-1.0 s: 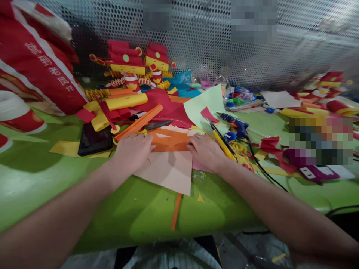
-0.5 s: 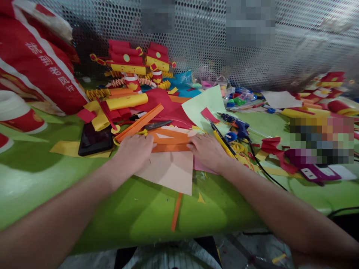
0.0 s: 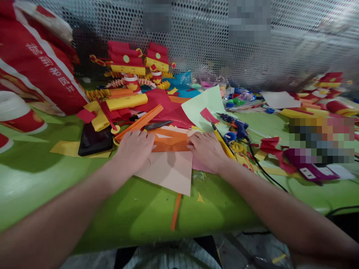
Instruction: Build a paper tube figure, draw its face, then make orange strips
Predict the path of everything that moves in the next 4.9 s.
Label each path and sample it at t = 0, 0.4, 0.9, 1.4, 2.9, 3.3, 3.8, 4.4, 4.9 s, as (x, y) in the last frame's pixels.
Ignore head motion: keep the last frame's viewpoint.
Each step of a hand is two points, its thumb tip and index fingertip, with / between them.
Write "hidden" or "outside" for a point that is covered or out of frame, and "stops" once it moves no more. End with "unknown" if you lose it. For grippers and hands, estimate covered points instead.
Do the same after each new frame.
folded orange paper strip: (167, 144) (168, 145) (169, 147) (167, 148) (174, 147) (142, 148) (165, 148) (166, 147) (181, 126)
left hand: (152, 145)/(148, 145) (156, 151)/(154, 151) (156, 151)/(153, 154) (155, 148)/(154, 151) (174, 160)/(172, 146) (176, 164)/(172, 147) (166, 167)/(152, 148) (152, 155)/(146, 155) (174, 143)/(173, 151)
right hand: (189, 144)/(188, 146) (188, 150)/(186, 152) (193, 148)/(182, 148) (188, 146)/(181, 148) (186, 147)/(179, 144) (171, 162)/(166, 146) (177, 165)/(178, 147) (190, 148)/(183, 146) (208, 127)/(204, 112)

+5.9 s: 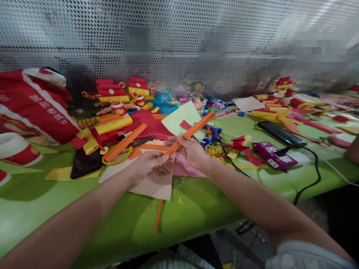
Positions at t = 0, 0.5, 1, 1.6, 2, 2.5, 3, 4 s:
folded orange paper strip: (185, 137) (181, 139) (175, 147) (172, 145) (172, 138) (152, 120) (123, 109) (120, 116)
folded orange paper strip: (126, 142) (126, 142) (126, 142) (126, 142) (126, 142) (126, 142) (126, 142) (123, 116)
left hand: (173, 157)/(171, 165) (175, 161)/(175, 171) (169, 162)/(166, 174) (165, 157)/(159, 168) (157, 144)/(148, 160) (169, 154)/(170, 149) (151, 142)/(155, 146) (149, 139)/(150, 146)
right hand: (174, 136)/(169, 143) (168, 143)/(162, 151) (188, 123)/(185, 129) (198, 118)/(194, 125) (200, 117)/(197, 123) (175, 135)/(179, 137) (144, 148)/(153, 151) (153, 126)/(151, 126)

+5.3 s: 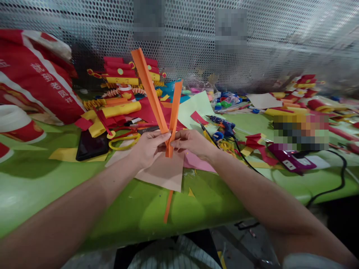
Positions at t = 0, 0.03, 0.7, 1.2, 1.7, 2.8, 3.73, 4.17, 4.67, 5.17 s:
folded orange paper strip: (153, 96) (152, 96) (140, 104) (137, 109) (138, 111) (123, 100) (134, 109) (131, 109) (133, 112) (129, 111)
folded orange paper strip: (174, 118) (174, 117) (208, 104) (196, 104) (200, 101) (169, 132) stops
blue hot glue gun: (223, 124) (223, 124) (223, 124) (223, 124) (223, 124) (223, 124) (226, 123) (228, 121) (225, 114) (221, 101)
left hand: (175, 135)/(175, 138) (176, 135)/(175, 138) (172, 130)/(173, 136) (172, 130)/(174, 135) (176, 140)/(177, 138) (159, 124)/(159, 129) (162, 128)/(163, 131) (162, 129)/(163, 133) (160, 128)/(162, 132) (158, 126)/(159, 131)
right hand: (169, 145)/(170, 143) (168, 146)/(171, 143) (174, 132)/(177, 132) (173, 134)/(177, 130) (173, 133)/(179, 129) (171, 145)/(172, 142) (228, 125)/(228, 130) (227, 118)/(231, 120) unknown

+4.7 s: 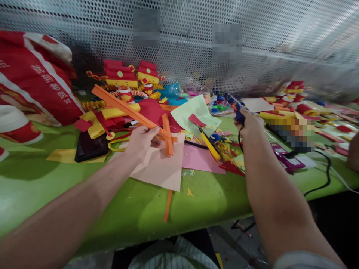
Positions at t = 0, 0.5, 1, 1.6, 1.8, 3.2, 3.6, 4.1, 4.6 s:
folded orange paper strip: (134, 114) (129, 113) (124, 110) (122, 111) (122, 113) (123, 115) (121, 112) (120, 108) (121, 108)
blue hot glue gun: (222, 117) (217, 105) (183, 120) (179, 127) (177, 129) (178, 130) (181, 125) (178, 127) (178, 128)
left hand: (160, 130)/(162, 134) (158, 128)/(159, 133) (150, 125)/(151, 128) (148, 125)/(148, 125) (147, 125)/(147, 125) (147, 125)/(149, 127) (146, 125)/(149, 125) stops

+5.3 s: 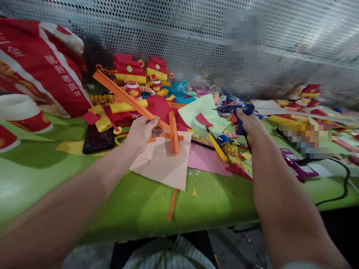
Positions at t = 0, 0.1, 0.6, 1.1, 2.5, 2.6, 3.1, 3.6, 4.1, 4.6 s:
folded orange paper strip: (134, 104) (135, 105) (139, 107) (147, 112) (159, 109) (160, 109) (147, 106) (147, 106) (148, 108) (146, 114)
folded orange paper strip: (174, 133) (174, 133) (174, 133) (178, 126) (177, 116) (178, 118) (211, 105) (212, 106) (219, 107) (224, 117)
blue hot glue gun: (238, 111) (238, 116) (230, 128) stops
left hand: (159, 120)/(160, 122) (160, 121)/(161, 123) (162, 123)/(163, 126) (164, 125)/(165, 127) (183, 137)/(182, 139) (183, 139)/(182, 141) (170, 126)/(171, 129) (172, 127)/(172, 130) (172, 128)/(172, 129) (165, 126)/(168, 128)
right hand: (234, 110)/(233, 119) (234, 115)/(235, 122) (205, 125)/(201, 125) (180, 139)/(174, 140) (181, 129)/(181, 130) (178, 135)/(181, 138) (190, 124)/(195, 126) (185, 129)/(188, 129) (183, 128)/(186, 129) (187, 129)/(189, 130)

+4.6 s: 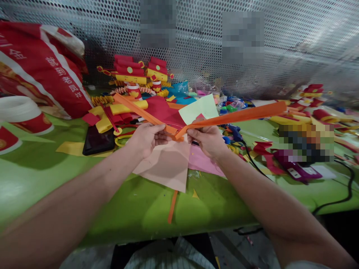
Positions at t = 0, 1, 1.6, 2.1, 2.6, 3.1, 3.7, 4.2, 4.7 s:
folded orange paper strip: (146, 115) (146, 115) (145, 113) (144, 110) (145, 106) (147, 108) (147, 110) stops
folded orange paper strip: (224, 119) (219, 115) (221, 114) (222, 115) (224, 111) (213, 105) (218, 101) (219, 98) (220, 97)
left hand: (165, 127)/(168, 129) (165, 127)/(167, 128) (167, 127)/(170, 130) (167, 127)/(170, 129) (171, 130)/(173, 132) (174, 131)/(175, 133) (174, 132)/(176, 135) (174, 132)/(176, 134) (180, 140)/(180, 136)
right hand: (187, 130)/(189, 131) (186, 131)/(189, 133) (186, 131)/(188, 133) (186, 130)/(190, 133) (184, 131)/(188, 133) (180, 132)/(184, 132) (178, 132)/(182, 134) stops

